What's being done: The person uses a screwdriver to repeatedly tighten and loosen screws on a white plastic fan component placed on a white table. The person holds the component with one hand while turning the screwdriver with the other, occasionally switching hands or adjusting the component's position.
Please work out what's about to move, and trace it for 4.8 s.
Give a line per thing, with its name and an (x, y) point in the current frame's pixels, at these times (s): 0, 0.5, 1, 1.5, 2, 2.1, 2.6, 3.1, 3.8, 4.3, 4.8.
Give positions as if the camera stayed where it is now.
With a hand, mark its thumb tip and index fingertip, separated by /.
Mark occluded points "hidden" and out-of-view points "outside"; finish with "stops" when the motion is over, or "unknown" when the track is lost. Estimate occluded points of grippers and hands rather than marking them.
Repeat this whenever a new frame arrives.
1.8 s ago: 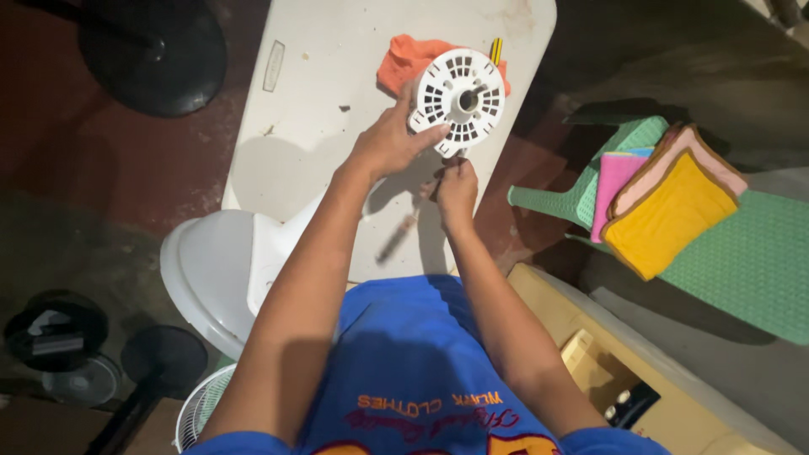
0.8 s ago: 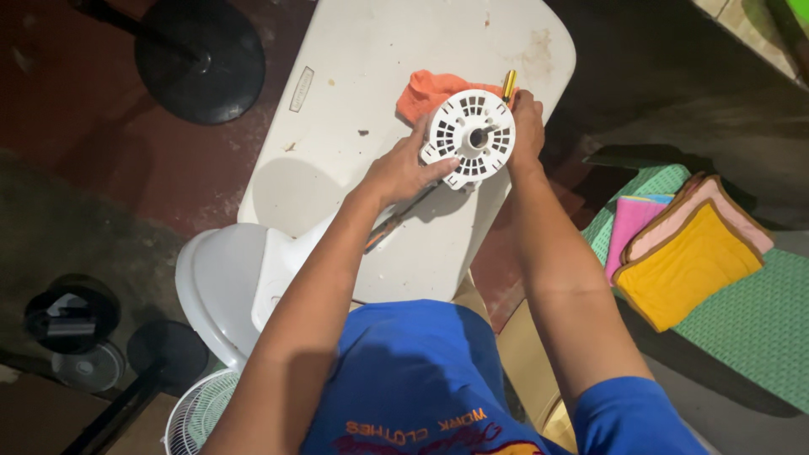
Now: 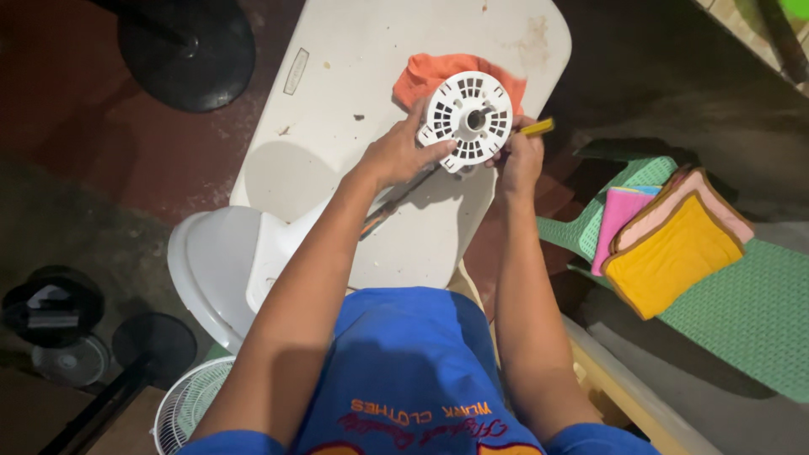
small yellow-handled screwdriver: (522, 133) (499, 196) (474, 201) (480, 201) (470, 197) (469, 194) (474, 210) (470, 190) (460, 192) (466, 200) (471, 199)
left hand: (455, 149)/(420, 91) (454, 153)/(419, 96) (454, 150)/(425, 102) (450, 147)/(420, 100) (451, 147)/(421, 99) (451, 147)/(421, 100) (450, 143)/(421, 99) (446, 145)/(417, 99) (450, 144)/(413, 97) (448, 142)/(419, 96) (441, 137)/(417, 97)
right hand: (511, 136)/(508, 123) (491, 187)/(491, 181) (459, 201)/(463, 180) (476, 200)/(479, 182) (463, 190)/(465, 180) (464, 186)/(465, 178) (479, 214)/(475, 196) (476, 188)/(475, 173) (464, 196)/(464, 178) (474, 203)/(469, 187) (479, 202)/(473, 190)

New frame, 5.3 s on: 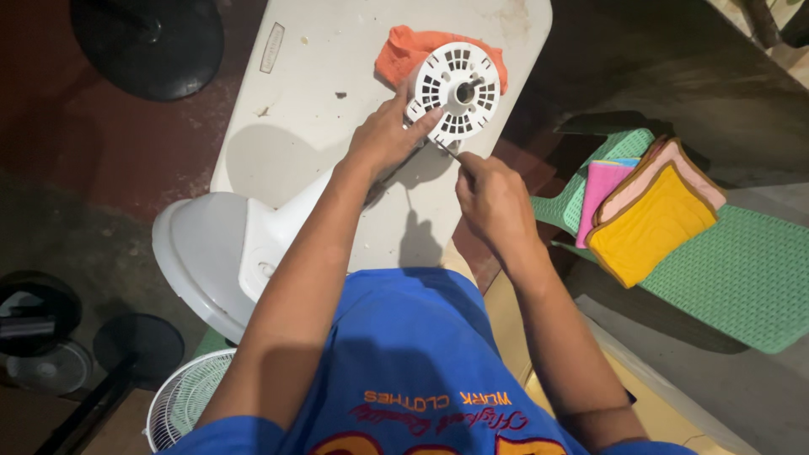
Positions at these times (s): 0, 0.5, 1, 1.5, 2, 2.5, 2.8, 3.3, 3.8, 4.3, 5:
white desk fan body: (315, 198) (322, 199) (320, 200) (324, 201) (322, 201) (320, 201) (322, 201) (324, 198) (329, 200) stops
small yellow-handled screwdriver: (460, 161) (438, 213) (391, 199) (408, 192) (392, 201) stops
long screwdriver with orange and gray handle: (386, 181) (386, 181) (386, 181) (386, 181) (410, 197) (478, 237) (477, 230) (471, 221) (470, 191) (428, 207) (460, 189)
left hand: (442, 115)/(406, 73) (445, 112)/(419, 74) (445, 113)/(415, 74) (449, 113)/(413, 74) (451, 115)/(416, 76) (450, 118)/(414, 76) (449, 124)/(414, 73) (452, 125)/(411, 79) (452, 124)/(413, 92) (454, 126)/(419, 109) (462, 141)/(437, 102)
right hand: (462, 174)/(458, 158) (446, 228)/(440, 208) (399, 213)/(390, 197) (373, 198)/(380, 197) (400, 201)/(402, 192) (490, 258)/(504, 227) (490, 240)/(498, 218) (490, 228)/(491, 210) (495, 189)/(495, 184) (441, 228)/(451, 221) (469, 196)/(469, 183)

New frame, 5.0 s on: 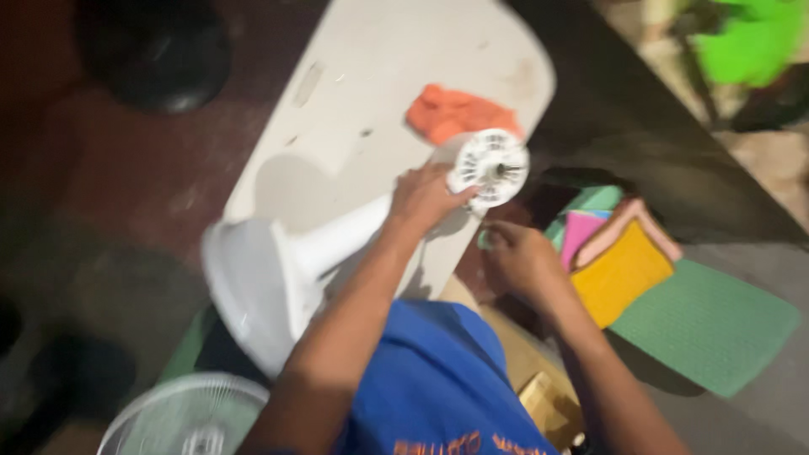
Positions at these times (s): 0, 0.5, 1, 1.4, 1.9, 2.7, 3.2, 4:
long screwdriver with orange and gray handle: (496, 233) (518, 239) (515, 235) (508, 246) (515, 250) (471, 198) (461, 195) (504, 231)
left hand: (475, 182)/(450, 144) (474, 184)/(438, 165) (474, 183)/(437, 166) (471, 179)/(436, 163) (460, 181)/(439, 153) (451, 198)/(436, 153) (452, 202)/(444, 135) (464, 185)/(453, 134)
right hand: (488, 235)/(485, 222) (532, 251)/(522, 240) (499, 241)/(489, 233) (518, 268)/(514, 254) (506, 260)/(506, 259) (465, 204)/(487, 174) (463, 208)/(487, 173) (493, 235)/(497, 215)

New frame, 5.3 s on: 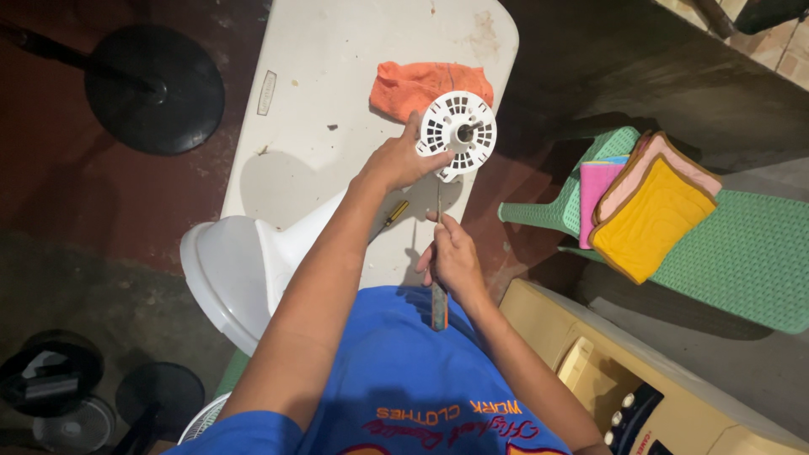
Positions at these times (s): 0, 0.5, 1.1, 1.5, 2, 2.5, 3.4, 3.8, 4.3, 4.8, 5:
white desk fan body: (324, 219) (325, 217) (328, 216) (328, 215) (346, 193) (346, 193) (353, 192) (352, 195) (354, 196) (354, 194) (354, 189)
long screwdriver with orange and gray handle: (439, 246) (436, 242) (454, 239) (430, 237) (427, 232) (391, 247) (388, 249) (388, 250) (381, 247) (380, 250) (378, 241)
left hand: (451, 163)/(412, 110) (450, 160)/(420, 111) (446, 156)/(421, 117) (421, 156)/(415, 169) (440, 190)/(434, 188) (442, 182)/(439, 179) (446, 176)/(444, 174) stops
right hand: (441, 227)/(426, 214) (437, 221)/(427, 208) (444, 218)/(442, 193) (437, 209)/(427, 203) (441, 215)/(430, 218) (501, 126)/(517, 101) (463, 136)/(480, 69) (462, 150)/(482, 70) (458, 160)/(503, 93) (480, 149)/(508, 94) (471, 154)/(509, 86)

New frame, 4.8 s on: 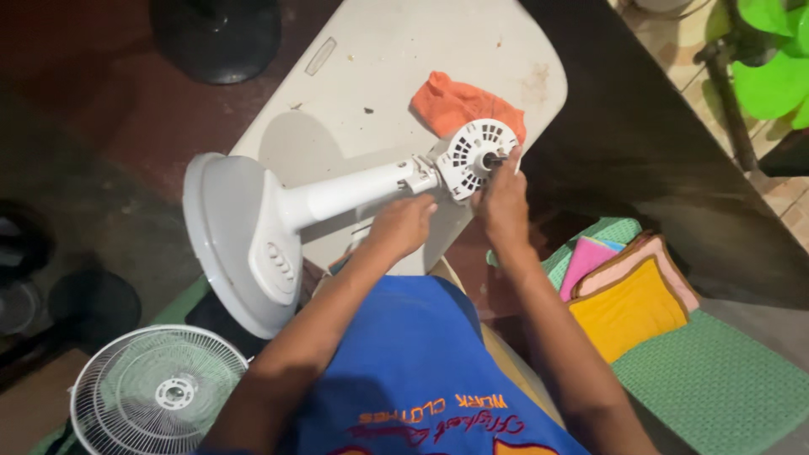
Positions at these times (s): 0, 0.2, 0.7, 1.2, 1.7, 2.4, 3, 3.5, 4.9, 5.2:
long screwdriver with orange and gray handle: (348, 258) (349, 247) (349, 242) (349, 248) (345, 248) (349, 253) (392, 246) (401, 247) (428, 255) (405, 253)
left hand: (431, 206)/(428, 206) (432, 203)/(429, 206) (427, 205)/(431, 197) (430, 207)/(433, 202) (427, 206)/(430, 202) (427, 211)/(428, 210) (437, 206)/(440, 197) (442, 200)/(447, 199) (450, 199)/(460, 204) (442, 207)/(450, 203)
right hand: (478, 193)/(522, 151) (467, 196)/(523, 145) (466, 187)/(515, 137) (459, 186)/(514, 136) (459, 188)/(502, 146) (454, 196)/(501, 147) (456, 200)/(506, 145) (455, 195)/(498, 142) (453, 195)/(498, 147) (460, 194)/(496, 146)

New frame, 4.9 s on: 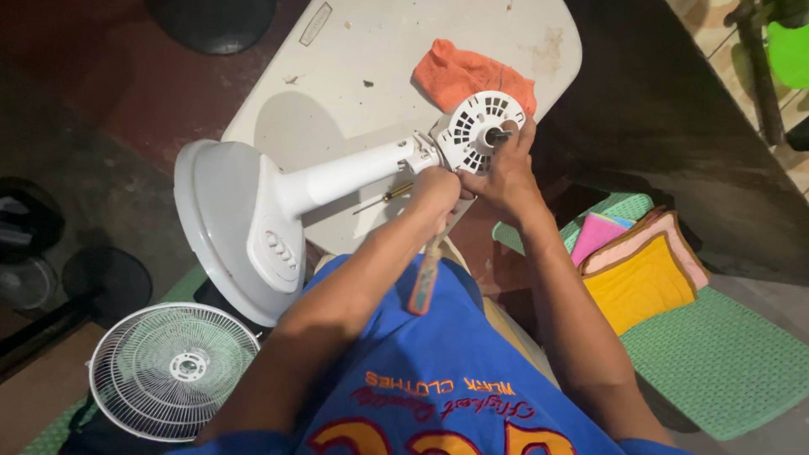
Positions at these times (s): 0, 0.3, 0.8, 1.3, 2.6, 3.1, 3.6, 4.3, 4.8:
white desk fan body: (343, 176) (338, 179) (333, 180) (294, 184) (291, 190) (290, 192) (290, 192) (294, 190) (299, 193)
long screwdriver with orange and gray handle: (436, 238) (412, 236) (407, 243) (383, 247) (462, 215) (452, 224) (397, 260) (398, 256) (390, 250)
left hand: (458, 179)/(469, 184) (450, 187)/(458, 183) (443, 185)/(449, 179) (441, 136)/(421, 111) (430, 149)/(413, 125) (399, 186)/(400, 177) (412, 188)/(415, 202) (426, 157)/(417, 122) (434, 157)/(427, 131)
right hand: (461, 174)/(508, 121) (467, 174)/(506, 121) (419, 240)/(404, 249) (382, 246)/(371, 253) (469, 200)/(445, 201) (456, 209)/(436, 203) (400, 254)/(400, 238) (396, 262)/(397, 246) (388, 254)/(392, 234)

